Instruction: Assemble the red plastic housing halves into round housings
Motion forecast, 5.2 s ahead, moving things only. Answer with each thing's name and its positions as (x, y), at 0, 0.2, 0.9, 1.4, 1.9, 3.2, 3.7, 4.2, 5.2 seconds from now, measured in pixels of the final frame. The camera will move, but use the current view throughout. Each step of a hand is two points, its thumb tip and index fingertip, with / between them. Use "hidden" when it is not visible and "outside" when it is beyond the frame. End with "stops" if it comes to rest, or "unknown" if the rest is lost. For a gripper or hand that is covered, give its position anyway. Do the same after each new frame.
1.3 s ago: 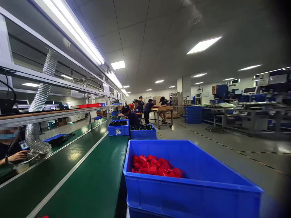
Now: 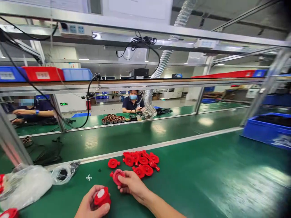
red housing body with white centre: hidden (105, 199) (112, 212) (111, 208) (103, 196) (104, 200) (104, 204) (107, 203) (108, 195)
red housing cover with spout: (119, 177) (120, 179) (119, 187) (107, 190) (114, 194) (109, 196) (107, 200) (111, 196) (113, 191)
right hand: (117, 177)/(117, 178) (118, 176)/(116, 178) (114, 185)/(113, 179) (111, 195)/(110, 186) (114, 202)/(108, 193) (113, 212)/(107, 192) (111, 216)/(105, 195) (113, 209)/(107, 188) (114, 204)/(110, 184)

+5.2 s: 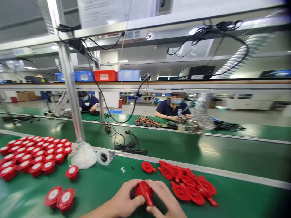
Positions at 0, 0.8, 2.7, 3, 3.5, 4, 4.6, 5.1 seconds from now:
red housing body with white centre: (140, 192) (141, 208) hidden hidden hidden hidden hidden hidden
red housing cover with spout: (145, 191) (141, 205) hidden hidden hidden hidden hidden hidden
red housing body with white centre: (72, 173) hidden hidden (141, 191) (144, 190) (142, 188) (141, 192) (144, 193)
red housing cover with spout: (147, 167) (146, 166) (159, 181) (157, 181) (157, 181) (151, 185) (145, 192) (147, 190)
right hand: (149, 205)/(146, 183) (147, 188)/(144, 169) (155, 186)/(153, 173) (157, 179)/(153, 175) (156, 183)/(152, 176) (153, 196)/(149, 177) (152, 210)/(144, 184) (144, 206)/(141, 180)

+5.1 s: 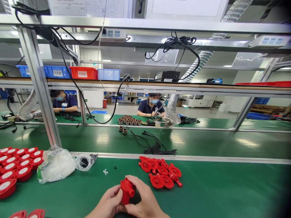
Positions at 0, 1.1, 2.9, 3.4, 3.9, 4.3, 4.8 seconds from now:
red housing body with white centre: (124, 194) (129, 179) hidden hidden hidden hidden hidden
red housing cover with spout: (129, 188) (133, 178) hidden hidden hidden hidden hidden
red housing body with white centre: (35, 214) (35, 214) (35, 214) (35, 214) outside (79, 196) (105, 203)
red housing body with white centre: hidden hidden hidden hidden (50, 196) (82, 178) (87, 178)
bunch of red housing bodies with white centres: hidden hidden outside (4, 185) (22, 208) (64, 186) (68, 186)
left hand: (123, 191)/(130, 190) (116, 179)/(118, 175) (16, 176)/(15, 169) (22, 181)/(22, 172) (45, 213)/(44, 191) (79, 190)/(74, 175) outside/(110, 199)
right hand: (126, 206)/(124, 179) (136, 189)/(133, 172) unknown

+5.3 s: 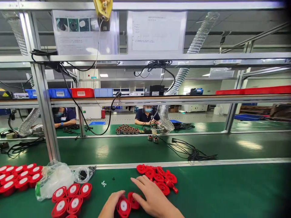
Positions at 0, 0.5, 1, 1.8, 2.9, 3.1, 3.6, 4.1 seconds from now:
red housing body with white centre: (123, 206) (118, 200) (115, 204) (116, 209) (116, 213) (116, 215) (117, 216) (118, 214)
red housing cover with spout: (133, 200) (131, 202) (131, 192) (126, 189) (118, 209) (118, 211) (117, 212) (121, 209)
left hand: outside/(126, 194) (118, 200)/(120, 186) (123, 203)/(119, 198) outside/(121, 211) outside/(127, 217) outside/(129, 217) outside/(123, 216) outside/(126, 217)
right hand: (136, 198)/(131, 181) (136, 215)/(129, 196) (131, 190)/(128, 187) (130, 199)/(126, 184) outside/(119, 203) outside/(119, 206) outside/(119, 205) outside/(121, 200)

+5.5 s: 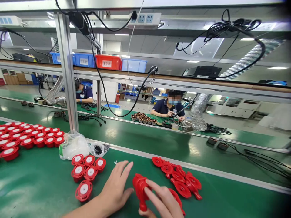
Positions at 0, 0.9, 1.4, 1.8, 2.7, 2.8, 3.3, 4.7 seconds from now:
red housing body with white centre: (138, 185) (140, 213) (140, 213) (140, 213) hidden hidden hidden hidden
red housing cover with spout: (142, 188) (150, 215) (150, 215) (150, 215) (150, 215) (150, 215) hidden hidden
red housing body with white centre: (100, 164) (135, 186) (133, 183) (132, 188) (131, 191) (131, 191) (129, 193) (132, 197)
red housing cover with spout: (176, 197) (155, 191) (153, 186) (148, 181) (140, 186) (138, 190) (134, 193) (135, 197)
left hand: (126, 187)/(132, 166) (125, 193)/(139, 178) (135, 187)/(134, 171) (143, 204)/(136, 189) (137, 201)/(135, 194) (137, 202)/(139, 195) (135, 204)/(138, 198) (141, 210)/(138, 203)
right hand: (148, 208)/(149, 191) (150, 192)/(152, 179) (144, 181)/(144, 179) (146, 179)/(144, 179) (144, 199)/(140, 179) (144, 206)/(138, 183) (141, 210)/(134, 187) (139, 213)/(134, 186)

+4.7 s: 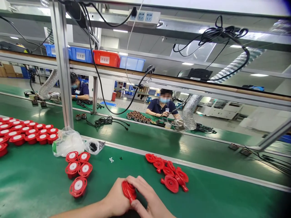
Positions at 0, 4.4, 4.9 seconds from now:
red housing body with white centre: (126, 190) (130, 178) (124, 187)
red housing cover with spout: (129, 190) (134, 177) (128, 187)
right hand: (132, 205)/(128, 181) (131, 191)/(133, 167) (127, 197)/(122, 180)

